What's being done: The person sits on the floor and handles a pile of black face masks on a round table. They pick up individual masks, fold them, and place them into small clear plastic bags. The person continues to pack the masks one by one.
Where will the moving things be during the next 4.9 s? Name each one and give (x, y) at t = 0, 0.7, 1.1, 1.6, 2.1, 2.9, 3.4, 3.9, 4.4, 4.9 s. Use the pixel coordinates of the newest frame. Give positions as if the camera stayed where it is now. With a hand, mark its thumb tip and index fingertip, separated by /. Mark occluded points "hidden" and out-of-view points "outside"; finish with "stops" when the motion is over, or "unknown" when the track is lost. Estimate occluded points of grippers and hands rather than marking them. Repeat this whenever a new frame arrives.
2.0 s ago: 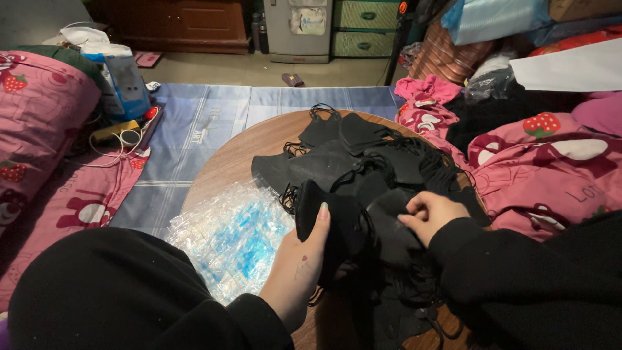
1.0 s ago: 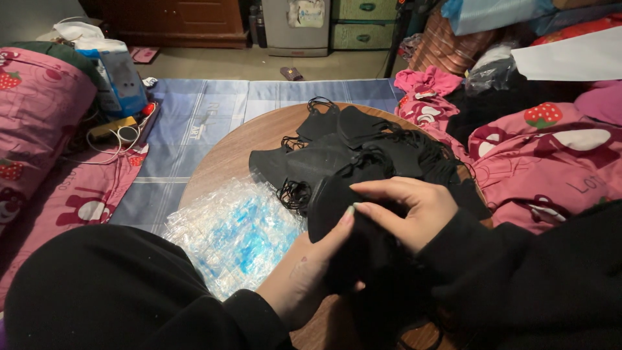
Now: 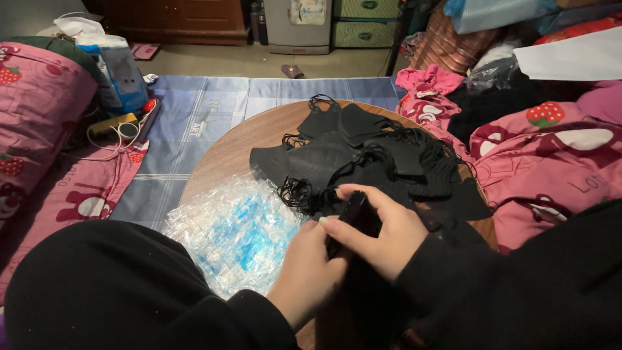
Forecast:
stack of black face masks: (350, 220) (354, 224) (353, 225) (354, 225) (358, 245) (367, 216) (366, 218) (352, 261) (360, 237) (370, 241)
small clear plastic bag: hidden hidden hidden hidden (247, 236) (265, 235) (273, 247) (315, 204) (313, 221) (315, 224)
left hand: (336, 256)/(344, 230) (342, 257)/(347, 236) (342, 258)/(347, 237) (345, 256)/(348, 242) (363, 250)/(366, 265) (238, 228)/(208, 229) (243, 243)/(231, 256) (275, 188)/(287, 198) (276, 204)/(289, 188) (287, 223)/(287, 183)
right hand: (335, 231)/(342, 195) (337, 241)/(338, 201) (338, 241)/(339, 202) (338, 243)/(339, 204) (367, 232)/(351, 207) (380, 194)/(381, 195) (377, 196)/(379, 199) (367, 225)/(348, 219) (372, 201)/(373, 218) (375, 205)/(372, 215)

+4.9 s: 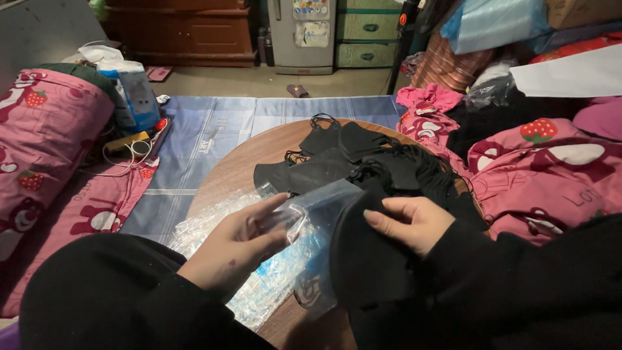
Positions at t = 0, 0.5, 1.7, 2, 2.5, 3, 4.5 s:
stack of black face masks: (367, 255) (369, 271) (357, 261) (367, 278) (384, 266) (374, 247) (355, 218)
small clear plastic bag: (313, 238) (312, 257) (341, 213) (326, 196) (329, 201) (373, 238) (356, 219)
left hand: (285, 237)/(287, 198) (275, 212)/(284, 218) (329, 234)/(343, 227) (336, 244)/(345, 214) (369, 264)/(375, 223) (408, 298)/(415, 251) (338, 235)/(351, 250)
right hand: (372, 220)/(370, 229) (366, 236)/(359, 240) (374, 243)/(350, 224) (366, 236)/(354, 240) (378, 213)/(368, 217) (375, 223)/(372, 218) (375, 210)/(361, 213)

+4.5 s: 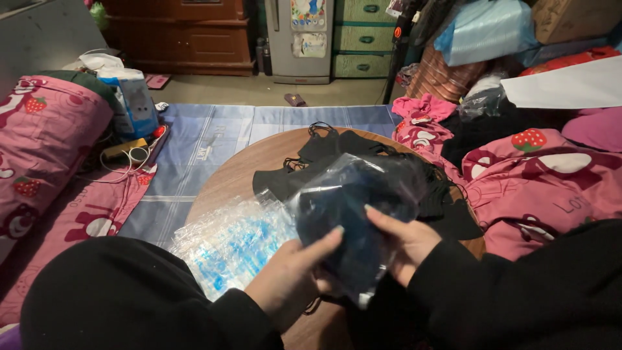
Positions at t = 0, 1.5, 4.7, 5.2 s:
stack of black face masks: (352, 222) (333, 205) hidden hidden
small clear plastic bag: (354, 222) (329, 207) hidden hidden
left hand: (336, 237)/(349, 253) (305, 208)/(329, 220) (328, 263)/(342, 277) (327, 260)/(342, 272)
right hand: (372, 215)/(358, 217) (404, 187)/(382, 205) unknown

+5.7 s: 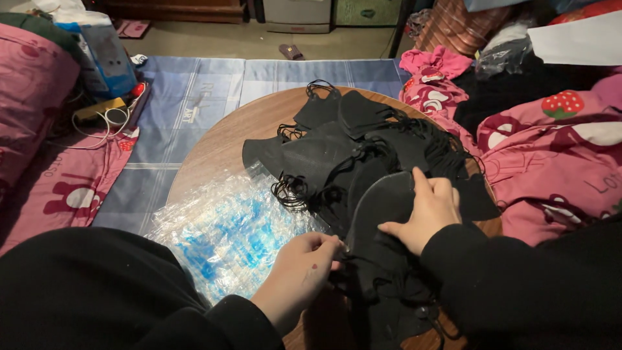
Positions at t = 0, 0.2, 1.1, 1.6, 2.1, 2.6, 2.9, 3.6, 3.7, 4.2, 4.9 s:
small bunch of black face masks: (383, 212) (383, 214) (306, 207) (311, 211) (317, 213) (319, 212) (331, 218) (364, 230) (364, 230) (357, 241) (340, 228)
folded black face mask: hidden hidden (388, 236) (385, 228) (393, 220) (409, 196) (380, 224) hidden hidden hidden hidden
left hand: (333, 244)/(346, 257) (333, 244)/(346, 258) (290, 196)/(322, 213) (299, 198)/(327, 228) (305, 204)/(330, 229) (308, 200)/(334, 229) (336, 202)/(364, 235) (355, 224)/(369, 262) (356, 226)/(369, 262) (357, 238)/(363, 269) (325, 210)/(346, 240)
right hand: (388, 228)/(419, 170) (390, 224)/(411, 178) (391, 240)/(398, 199) (392, 245)/(411, 193) (410, 234)/(431, 178) (438, 166)/(444, 162) (392, 199)/(390, 182) (375, 204)/(372, 190) (372, 207)/(368, 192) (351, 232)/(337, 189) (389, 238)/(385, 201)

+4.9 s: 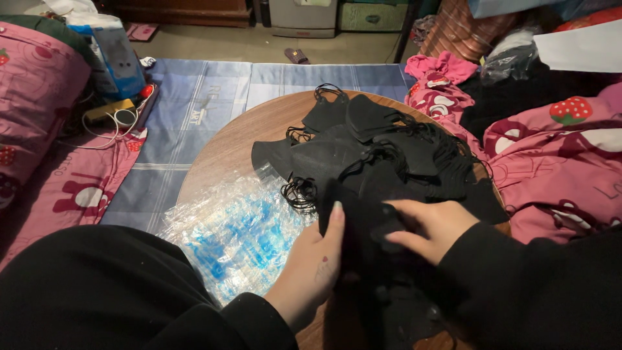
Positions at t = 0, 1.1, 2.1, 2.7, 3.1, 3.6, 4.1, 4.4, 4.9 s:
small bunch of black face masks: (350, 226) (354, 222) (356, 226) (358, 228) (361, 228) (362, 232) (365, 231) stops
left hand: (335, 208)/(356, 238) (341, 206)/(358, 240) (345, 211)/(361, 248) (349, 213)/(362, 247) (352, 217)/(360, 253) (354, 219)/(360, 256) (358, 222)/(364, 258) (360, 224)/(363, 259) (361, 227)/(366, 258)
right hand: (396, 237)/(393, 201) (405, 238)/(420, 182) (402, 241)/(405, 190) (402, 240)/(407, 187) (402, 239)/(399, 184) (403, 239)/(399, 199) (404, 239)/(400, 206) stops

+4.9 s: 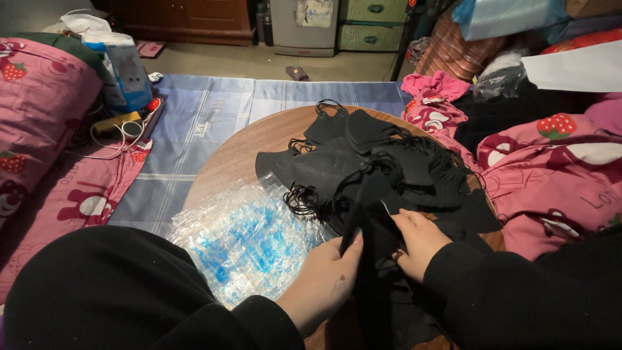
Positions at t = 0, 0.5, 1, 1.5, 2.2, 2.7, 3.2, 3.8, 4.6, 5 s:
left hand: (359, 236)/(364, 267) (362, 237)/(366, 273) (367, 253)/(363, 282) (366, 253)/(366, 282) (365, 254)/(364, 282) (365, 255)/(365, 279) (366, 256)/(365, 280) (368, 261)/(358, 287) (368, 280)/(360, 296) (368, 279)/(359, 294)

